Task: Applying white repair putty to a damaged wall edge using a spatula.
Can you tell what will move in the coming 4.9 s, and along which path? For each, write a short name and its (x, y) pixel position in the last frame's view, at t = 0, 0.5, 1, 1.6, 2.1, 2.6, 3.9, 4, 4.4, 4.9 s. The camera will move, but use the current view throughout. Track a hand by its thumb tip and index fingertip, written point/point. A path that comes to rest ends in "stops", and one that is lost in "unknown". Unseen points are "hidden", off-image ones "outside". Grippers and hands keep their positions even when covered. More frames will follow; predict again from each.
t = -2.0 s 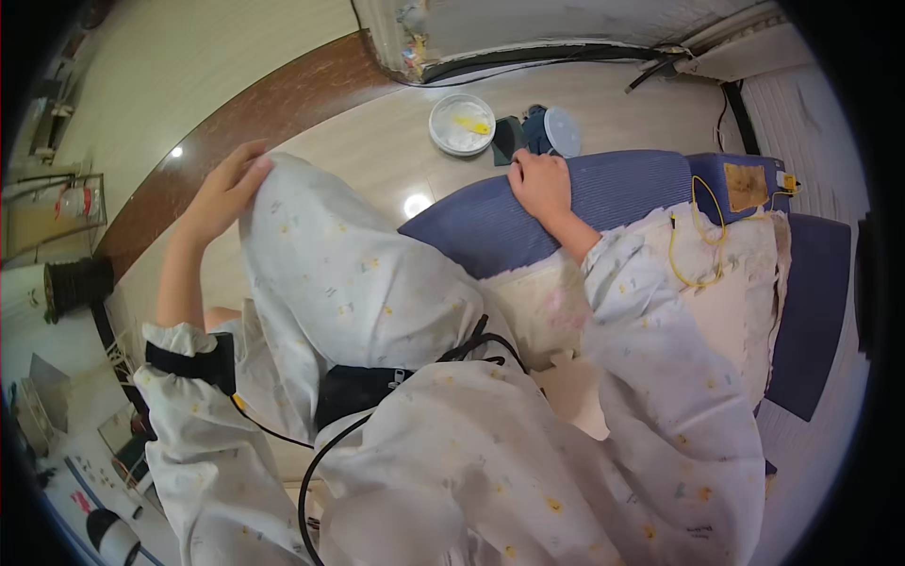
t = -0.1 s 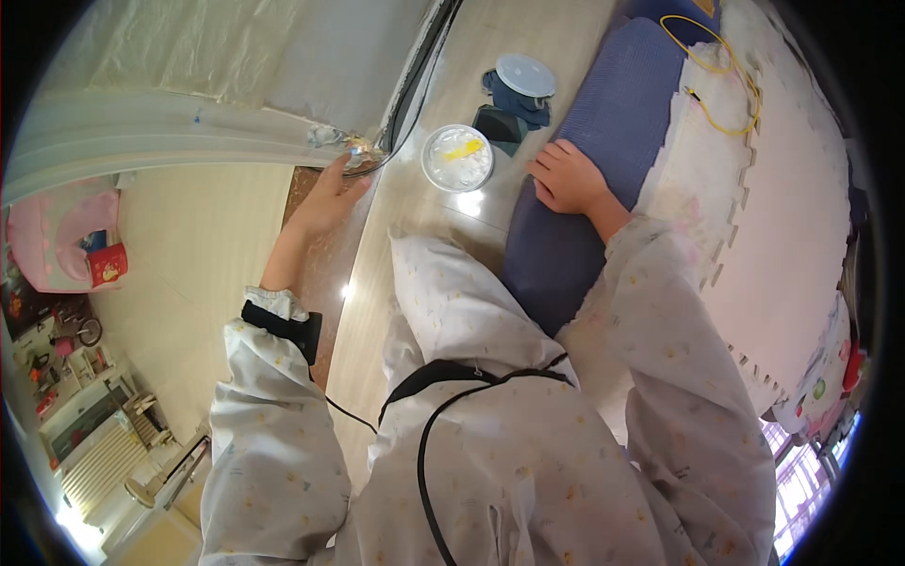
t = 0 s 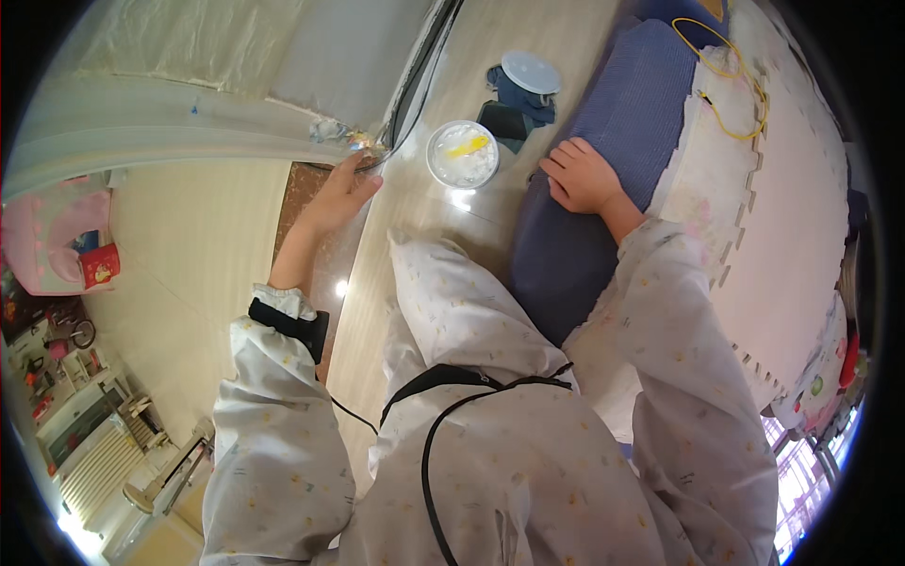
yellow plastic spatula: (467, 147) (467, 147) (463, 148) (468, 151) (471, 139) (493, 139) (497, 144) (500, 146) (495, 155) (495, 157)
left hand: (375, 180)/(358, 153) (377, 203)/(363, 177) (389, 192)/(376, 171) (358, 242)/(350, 223) (367, 236)/(359, 218) (371, 242)/(364, 223) (372, 243)/(364, 226) unknown
right hand: (553, 182)/(545, 169) (556, 175)/(553, 162) (484, 140)/(483, 141) (488, 141)/(488, 142) (486, 124)/(486, 118) (503, 123)/(506, 114) (511, 135)/(512, 132) (512, 134)/(513, 129) (502, 146)/(508, 140) (498, 155)/(503, 152)

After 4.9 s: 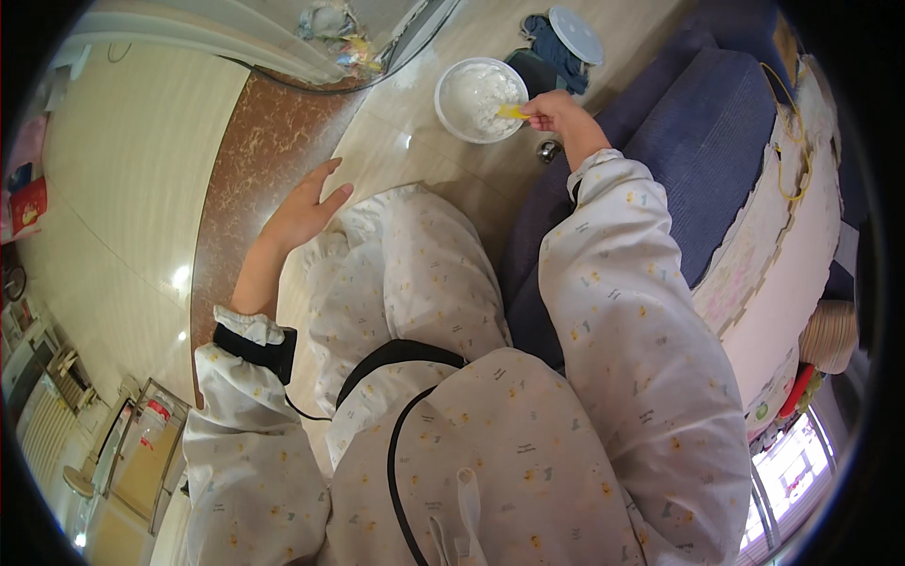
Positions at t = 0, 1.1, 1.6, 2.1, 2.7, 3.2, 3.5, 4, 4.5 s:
yellow plastic spatula: (515, 112) (516, 108) (545, 84) (539, 66) (517, 82) (502, 76) (505, 77) (506, 70) (500, 83)
right hand: (517, 109)/(522, 107) (525, 106)/(525, 101) (559, 81)/(558, 78) (555, 60)/(553, 58) (531, 77)/(528, 70) (520, 66)/(512, 53) (520, 67)/(516, 55) (517, 59)/(519, 50) (512, 60)/(505, 58)

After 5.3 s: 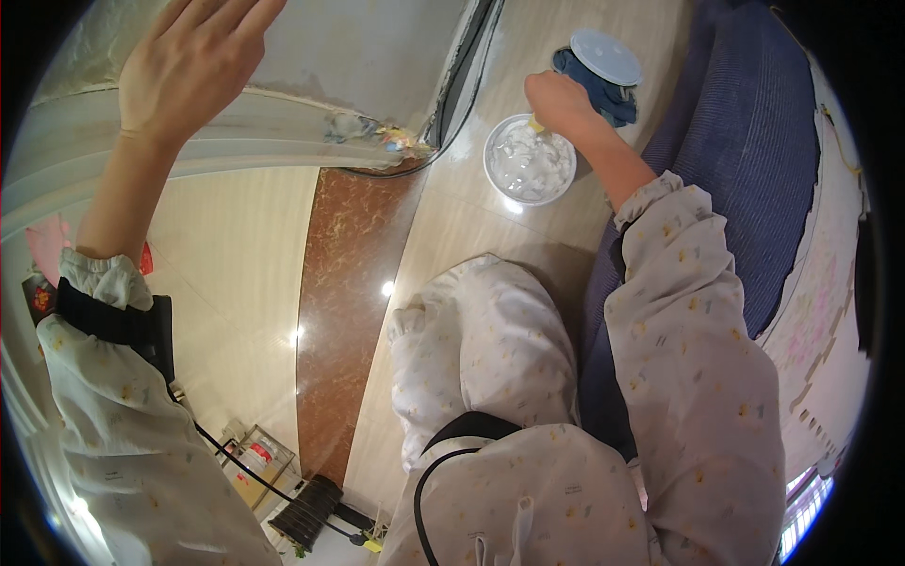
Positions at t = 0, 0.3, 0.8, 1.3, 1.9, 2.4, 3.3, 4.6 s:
yellow plastic spatula: (537, 126) (550, 136) (520, 115) (457, 16) (429, 58) (444, 20) (411, 66) (417, 62)
right hand: (546, 101)/(538, 97) (553, 116)/(549, 111) (534, 97)/(535, 95) (462, 31)/(464, 23) (446, 97)/(444, 83) (449, 53)/(445, 42) (427, 109)/(420, 90) (425, 99)/(418, 84)

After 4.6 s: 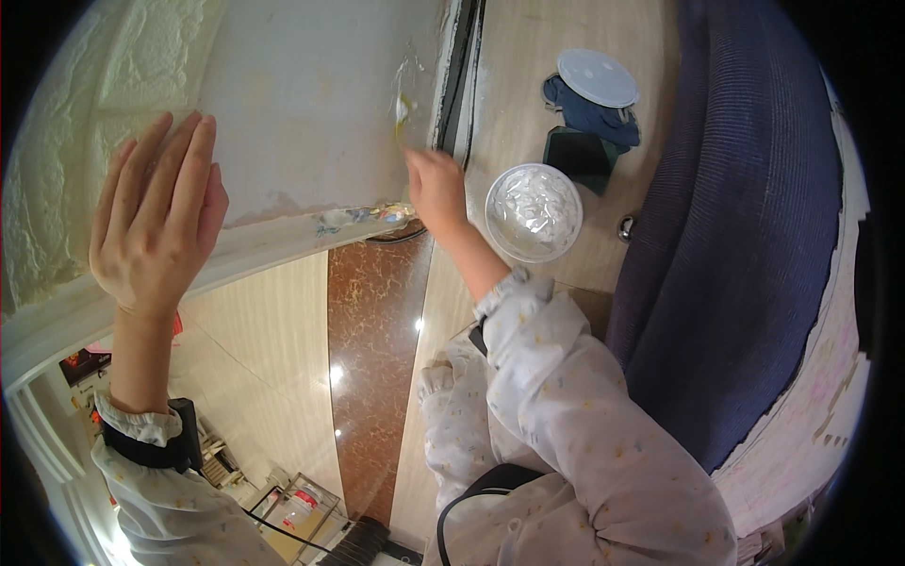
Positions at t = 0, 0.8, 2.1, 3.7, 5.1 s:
yellow plastic spatula: (400, 127) (401, 144) (437, 112) (463, 109) (447, 184)
right hand: (416, 166)/(405, 151) (432, 169)/(424, 158) (466, 114)/(459, 104) (477, 147)/(476, 133) (461, 221)/(456, 205)

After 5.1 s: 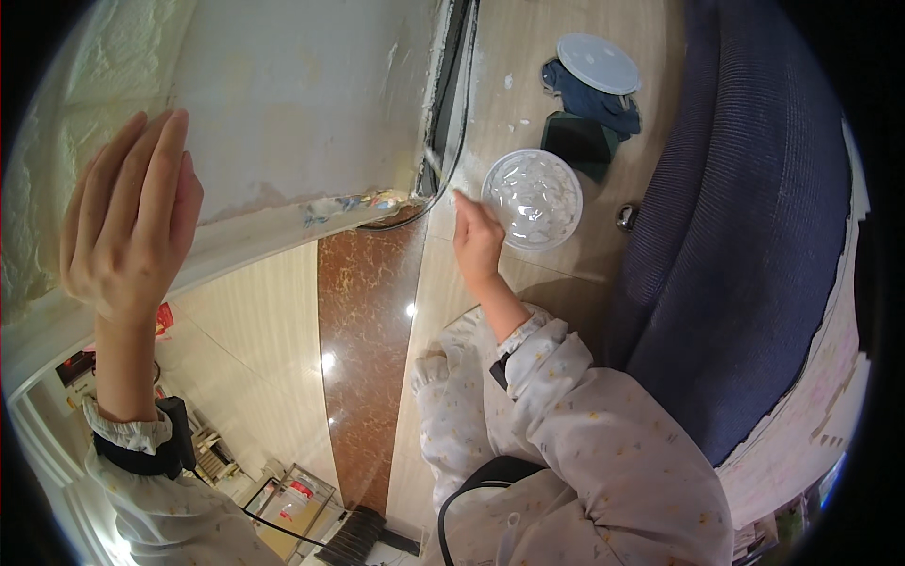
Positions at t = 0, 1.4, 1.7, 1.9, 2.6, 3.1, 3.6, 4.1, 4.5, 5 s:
yellow plastic spatula: (443, 173) (373, 154) (443, 108) (422, 54) (445, 92) (419, 185) (420, 95) (453, 122) (423, 134) (546, 64)
left hand: (157, 141)/(176, 112) (158, 141)/(179, 117) (157, 146)/(175, 122) (163, 140)/(182, 116) (158, 140)/(181, 112) (152, 140)/(174, 115) (157, 146)/(180, 118) (149, 151)/(171, 124) stops
right hand: (456, 211)/(451, 194) (400, 200)/(387, 181) (461, 145)/(460, 123) (444, 93)/(439, 76) (461, 120)/(458, 103) (445, 216)/(439, 195) (429, 129)/(424, 114) (470, 160)/(469, 142) (445, 164)/(437, 150) (559, 54)/(562, 50)

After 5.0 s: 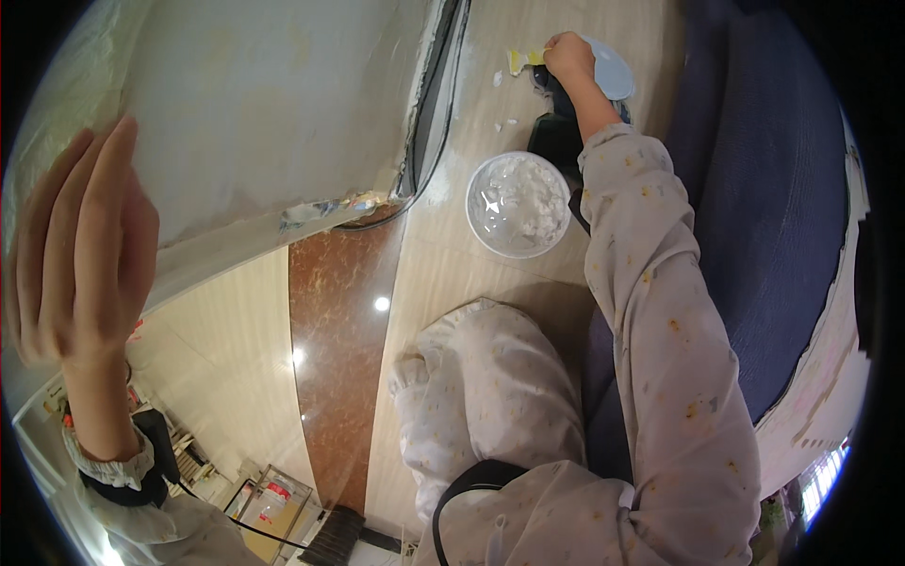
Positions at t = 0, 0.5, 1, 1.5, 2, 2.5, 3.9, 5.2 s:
yellow plastic spatula: (526, 59) (495, 81) (490, 100) (367, 173) (390, 143) (407, 138) (536, 194) (550, 201)
left hand: (89, 164)/(112, 130) (97, 172)/(98, 147) (97, 165)/(119, 135) (94, 146)/(115, 122) (105, 142)/(126, 125) (104, 139)/(125, 122) (102, 144)/(130, 116) (197, 158)/(223, 139)
right hand: (542, 50)/(544, 45) (519, 70)/(517, 64) (507, 98)/(504, 95) (381, 208)/(375, 180) (391, 177)/(388, 164) (417, 165)/(415, 157) (563, 204)/(557, 194) (565, 208)/(562, 200)

